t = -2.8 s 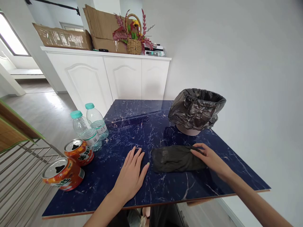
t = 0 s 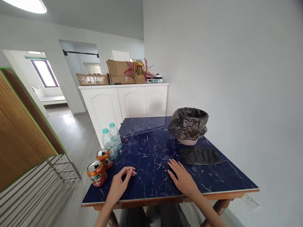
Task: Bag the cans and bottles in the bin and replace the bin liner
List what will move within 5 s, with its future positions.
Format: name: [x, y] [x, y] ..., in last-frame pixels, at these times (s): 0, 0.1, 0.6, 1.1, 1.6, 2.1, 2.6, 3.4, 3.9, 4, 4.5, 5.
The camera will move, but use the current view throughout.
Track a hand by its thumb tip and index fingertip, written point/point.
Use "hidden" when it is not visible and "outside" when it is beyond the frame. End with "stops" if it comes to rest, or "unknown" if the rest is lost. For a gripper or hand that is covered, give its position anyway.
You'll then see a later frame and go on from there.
mauve plastic waste bin: [188, 131] [188, 131] [188, 131] [188, 131] [188, 131] [188, 131] [188, 131] [188, 131] [188, 131] [188, 131] [186, 131] [160, 144]
translucent black bin liner: [188, 124] [188, 124] [188, 124] [188, 124] [188, 124] [188, 124] [188, 124] [188, 124] [188, 124] [188, 124] [184, 125] [161, 138]
right hand: [168, 172]/[166, 162] [168, 172]/[165, 162] [169, 172]/[167, 163] [171, 170]/[167, 163] [171, 169]/[167, 165] [170, 170]/[167, 166] [171, 171]/[167, 166] [171, 171]/[167, 168] [171, 168]/[167, 164] [175, 157]/[172, 150] [184, 119]/[189, 119] [167, 131]/[170, 131]

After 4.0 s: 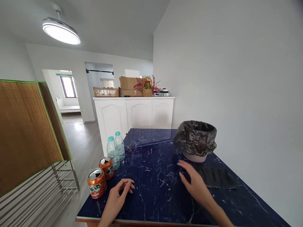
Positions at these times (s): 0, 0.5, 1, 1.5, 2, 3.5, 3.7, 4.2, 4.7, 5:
mauve plastic waste bin: [196, 146] [194, 145] [166, 156] [165, 160] stops
translucent black bin liner: [196, 139] [192, 138] [166, 150] [164, 157] stops
clear bottle with teal cap: [120, 146] [120, 146] [120, 146] [120, 146] [121, 151] [156, 138] [156, 141] [156, 142] [156, 142] hidden
clear bottle with teal cap: [113, 153] [113, 153] [113, 153] [113, 153] [113, 153] [113, 153] [113, 153] [115, 155] [138, 114] [170, 134]
left hand: [132, 182]/[134, 184] [132, 182]/[133, 184] [132, 181]/[134, 183] [134, 182]/[135, 185] [128, 136]/[127, 133] [162, 138]/[160, 136] [162, 137]/[160, 141] [123, 137]/[119, 134] [134, 108]/[132, 101] [172, 127]/[173, 126]
right hand: [181, 172]/[178, 164] [192, 131]/[197, 131] [173, 141]/[176, 142] [175, 150]/[177, 146] [195, 177]/[192, 176] [190, 182]/[187, 184] stops

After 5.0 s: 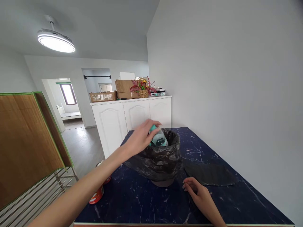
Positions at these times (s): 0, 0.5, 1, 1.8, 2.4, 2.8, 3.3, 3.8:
translucent black bin liner: [157, 157] [157, 157] [157, 157] [157, 157] [157, 157] [157, 157] [160, 145] [160, 140]
orange soda can: [105, 175] [105, 175] [105, 172] [158, 142] [158, 142] [158, 142] [158, 142] hidden
orange soda can: [96, 194] [96, 194] [96, 194] [96, 194] [101, 149] [160, 131] [164, 142] [164, 142]
left hand: [159, 129]/[162, 127] [129, 133]/[129, 134] [109, 169]/[109, 161] [133, 141]/[130, 134] [103, 151]/[98, 142] [163, 130]/[157, 121] [143, 139]/[138, 144] [144, 128]/[142, 129]
right hand: [185, 183]/[183, 184] [185, 184]/[184, 185] [186, 185]/[184, 185] [185, 184]/[184, 185] [185, 184]/[184, 185] [185, 183]/[183, 184] [190, 167]/[183, 170] [176, 128]/[179, 130]

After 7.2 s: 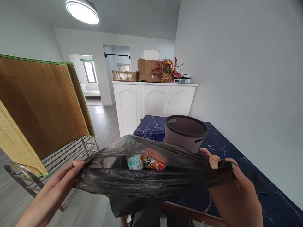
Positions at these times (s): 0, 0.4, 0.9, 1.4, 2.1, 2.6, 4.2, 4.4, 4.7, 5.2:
translucent black bin liner: [149, 177] [140, 177] [138, 185] [140, 184] [142, 180] [142, 179] [140, 185] [141, 189] [141, 185] [142, 182]
right hand: [231, 164]/[225, 172] [218, 137]/[217, 150] [130, 171]/[135, 134] [135, 148]/[134, 154] [195, 151]/[193, 145] [173, 166]/[165, 141] [125, 163]/[128, 149] [126, 148]/[125, 152] [142, 130]/[140, 139] [149, 148]/[140, 147]

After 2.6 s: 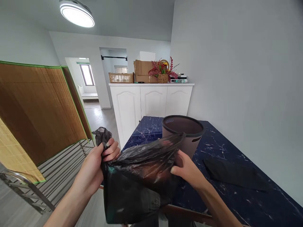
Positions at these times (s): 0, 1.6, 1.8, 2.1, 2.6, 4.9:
translucent black bin liner: [138, 183] [136, 189] [138, 193] [138, 189] [139, 186] hidden
left hand: [115, 140]/[107, 149] [132, 151]/[132, 159] [135, 157]/[136, 162] [140, 156]/[139, 162] [128, 145]/[131, 160] [139, 153]/[140, 158]
right hand: [169, 168]/[162, 143] [120, 167]/[123, 153] [120, 152]/[121, 155] [138, 133]/[136, 141] [145, 150]/[136, 150] unknown

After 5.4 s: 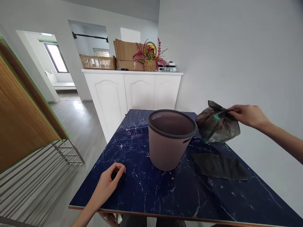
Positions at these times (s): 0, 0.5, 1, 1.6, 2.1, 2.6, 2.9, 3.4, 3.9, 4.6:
spare black trash bag: [221, 166] [221, 166] [221, 166] [218, 168] [187, 184] [159, 220] [131, 208] [152, 216] outside outside
translucent black bin liner: [217, 125] [210, 131] [211, 133] stops
left hand: [127, 168]/[125, 172] [127, 166]/[126, 170] [127, 166]/[126, 170] [124, 170]/[125, 173] [123, 172]/[124, 177] outside/[152, 209] [130, 199]/[130, 188] [138, 215]/[140, 203] [124, 221]/[122, 204] [127, 183]/[122, 168]
right hand: [227, 110]/[228, 112] [217, 120]/[218, 120] [203, 158]/[198, 150] [201, 183]/[199, 168] [193, 203]/[185, 194] [177, 182]/[168, 172] [172, 196]/[173, 181] [160, 209]/[156, 207] [171, 203]/[163, 202] [191, 216]/[188, 221]

